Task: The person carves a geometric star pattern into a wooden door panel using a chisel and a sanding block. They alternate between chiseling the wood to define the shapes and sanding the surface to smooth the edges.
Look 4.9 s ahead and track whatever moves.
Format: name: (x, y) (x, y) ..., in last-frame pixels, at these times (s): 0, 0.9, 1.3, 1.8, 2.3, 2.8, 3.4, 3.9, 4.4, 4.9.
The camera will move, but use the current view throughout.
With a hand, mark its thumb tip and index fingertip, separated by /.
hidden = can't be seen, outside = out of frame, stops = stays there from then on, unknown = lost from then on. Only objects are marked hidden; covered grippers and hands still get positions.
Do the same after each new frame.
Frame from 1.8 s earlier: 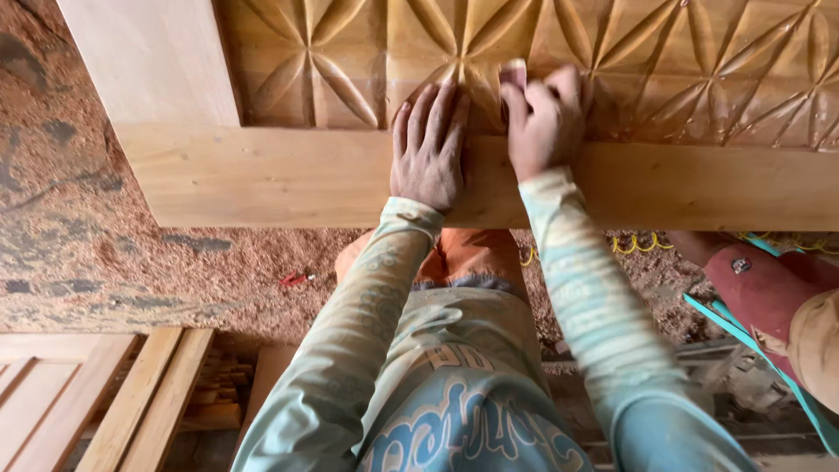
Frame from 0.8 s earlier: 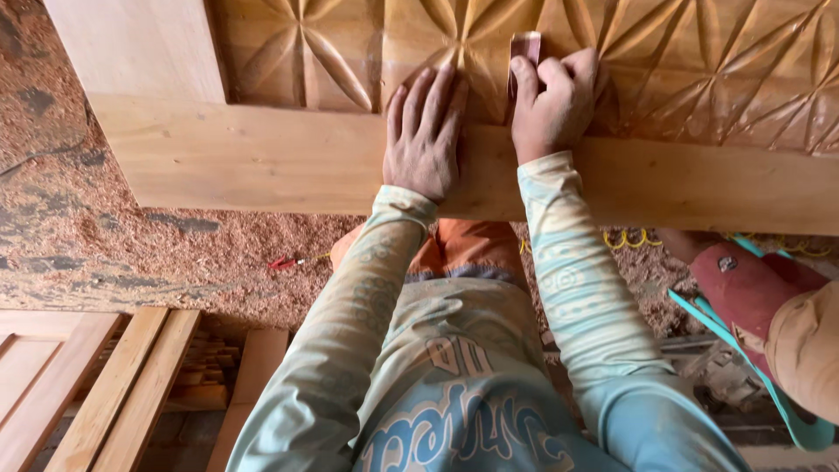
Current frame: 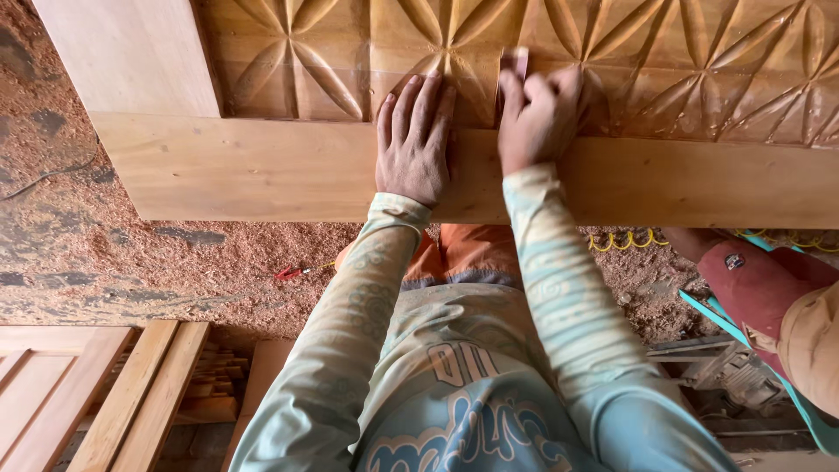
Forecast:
small folded reddish-brown sandpaper: (514, 66) (573, 31) (544, 45) (542, 45) (541, 61) (546, 61) (554, 37) (539, 79) (539, 72) (551, 28)
left hand: (448, 129)/(447, 81) (489, 125)/(470, 79) (501, 113)/(480, 78) (505, 108)/(482, 66) (505, 109)/(482, 68) (502, 107)/(482, 69) (501, 107)/(481, 73) (504, 109)/(480, 67) (502, 110)/(479, 65) (498, 106)/(475, 73)
right hand: (501, 76)/(523, 104) (575, 22)/(577, 16) (550, 36)/(541, 31) (549, 32)/(541, 32) (556, 65)/(534, 51) (556, 61)/(536, 59) (556, 40)/(545, 36) (551, 65)/(534, 65) (557, 50)/(539, 53) (555, 35)/(545, 30)

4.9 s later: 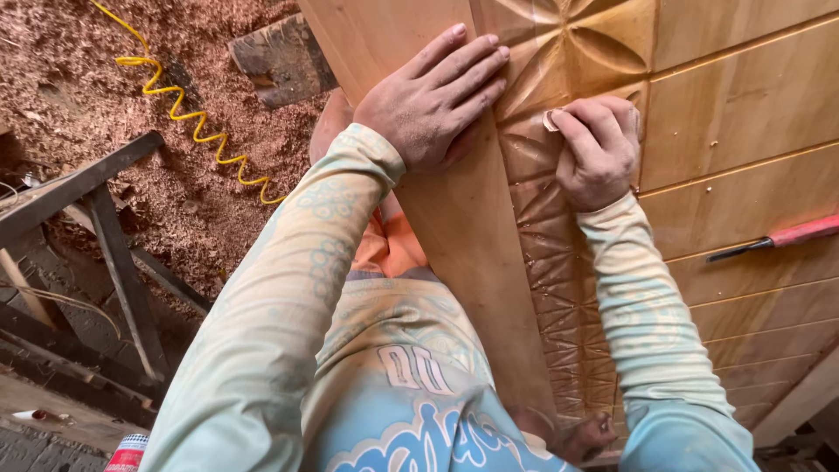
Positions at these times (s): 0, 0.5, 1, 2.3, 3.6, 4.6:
small folded reddish-brown sandpaper: (552, 121) (522, 138) (529, 129) (528, 138) (520, 140) (538, 126)
right hand: (547, 128)/(549, 117) (537, 138)/(530, 127) (544, 130)/(542, 119) (541, 139)/(533, 126) stops

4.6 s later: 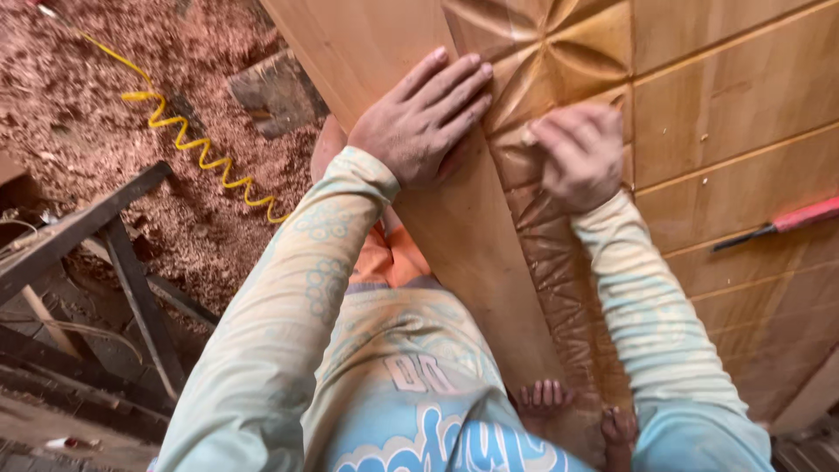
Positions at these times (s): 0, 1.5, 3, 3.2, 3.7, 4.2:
small folded reddish-brown sandpaper: (531, 134) (567, 157) (522, 51) (518, 47) (541, 23) (525, 36)
left hand: (462, 138)/(486, 88) (483, 190)/(497, 158) (515, 69)/(514, 41) (511, 67)/(504, 43) (528, 46)/(533, 20) (517, 55)/(515, 38)
right hand: (533, 143)/(525, 131) (556, 169)/(568, 156) (550, 199)/(578, 206) (544, 194)/(572, 200) (545, 184)/(571, 190) (551, 190)/(576, 192)

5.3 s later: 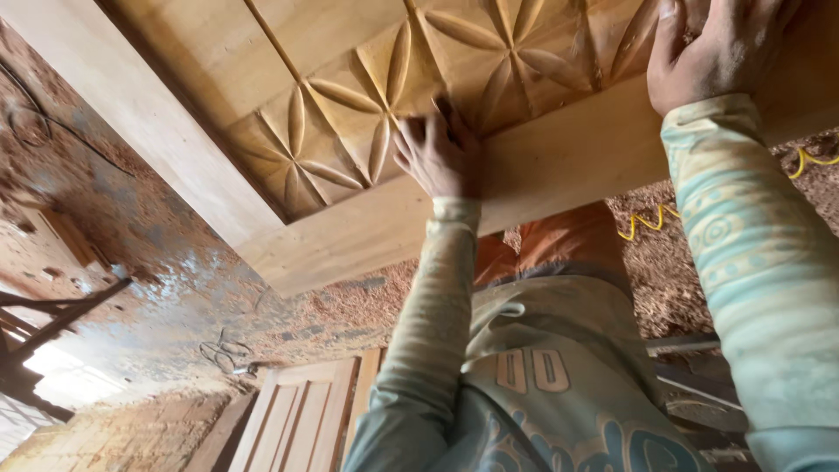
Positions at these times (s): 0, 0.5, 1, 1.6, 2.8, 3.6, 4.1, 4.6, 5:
small folded reddish-brown sandpaper: (443, 108) (441, 94) (451, 110) (450, 98) (427, 123) (471, 225) (473, 193) (498, 122) (491, 105)
left hand: (454, 110)/(445, 106) (453, 104)/(439, 98) (461, 112)/(445, 95) (461, 107)/(447, 93) (434, 128)/(426, 131) (466, 234)/(467, 235) (437, 201)/(441, 194) (395, 163)/(376, 143) (400, 164)/(379, 142)
right hand: (674, 22)/outside (675, 25)/outside (682, 27)/outside (688, 29)/outside (712, 36)/outside (487, 205)/(480, 215) (478, 181)/(487, 183) (491, 125)/(508, 127) (484, 114)/(498, 116)

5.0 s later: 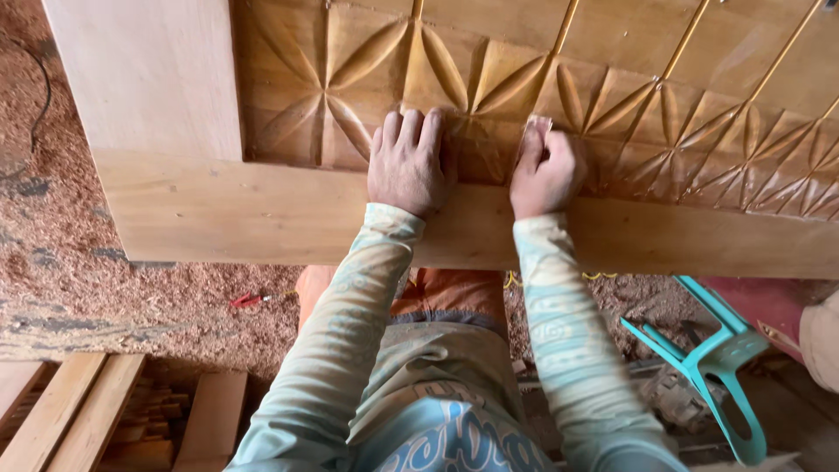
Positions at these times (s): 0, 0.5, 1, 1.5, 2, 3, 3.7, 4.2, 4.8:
small folded reddish-brown sandpaper: (537, 128) (526, 151) (591, 84) (535, 157) (531, 139) (612, 127) (557, 141) (540, 119) (523, 99)
left hand: (448, 146)/(439, 113) (446, 144)/(436, 107) (446, 149)/(436, 116) (445, 149)/(435, 115) (442, 143)/(433, 110) (437, 148)/(425, 119) (443, 157)/(418, 122) (451, 149)/(424, 114) (430, 142)/(389, 111)
right hand: (530, 134)/(535, 140) (524, 143)/(527, 151) (600, 91)/(590, 96) (525, 155)/(537, 163) (523, 143)/(534, 149) (596, 133)/(604, 137) (562, 146)/(548, 134) (563, 131)/(545, 117) (544, 107)/(518, 98)

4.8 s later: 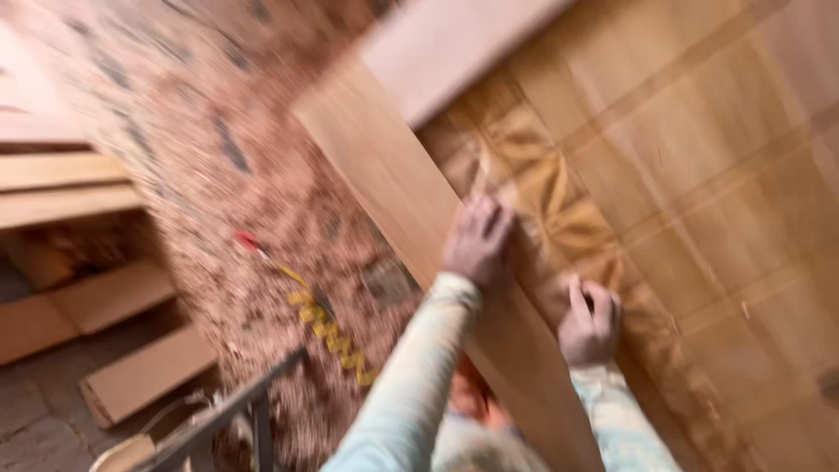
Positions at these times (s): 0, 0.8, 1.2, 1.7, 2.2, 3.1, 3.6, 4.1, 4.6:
small folded reddish-brown sandpaper: (573, 283) (570, 268) (577, 281) (582, 291) (574, 288) (562, 279) (592, 307) (583, 299) (581, 299)
right hand: (579, 301)/(572, 279) (573, 275)/(570, 262) (577, 276)/(575, 264) (583, 285)/(580, 273) (578, 307)/(572, 288) (571, 294)/(569, 282) (587, 309)/(598, 318) (576, 297)/(588, 309) (575, 298)/(588, 313)

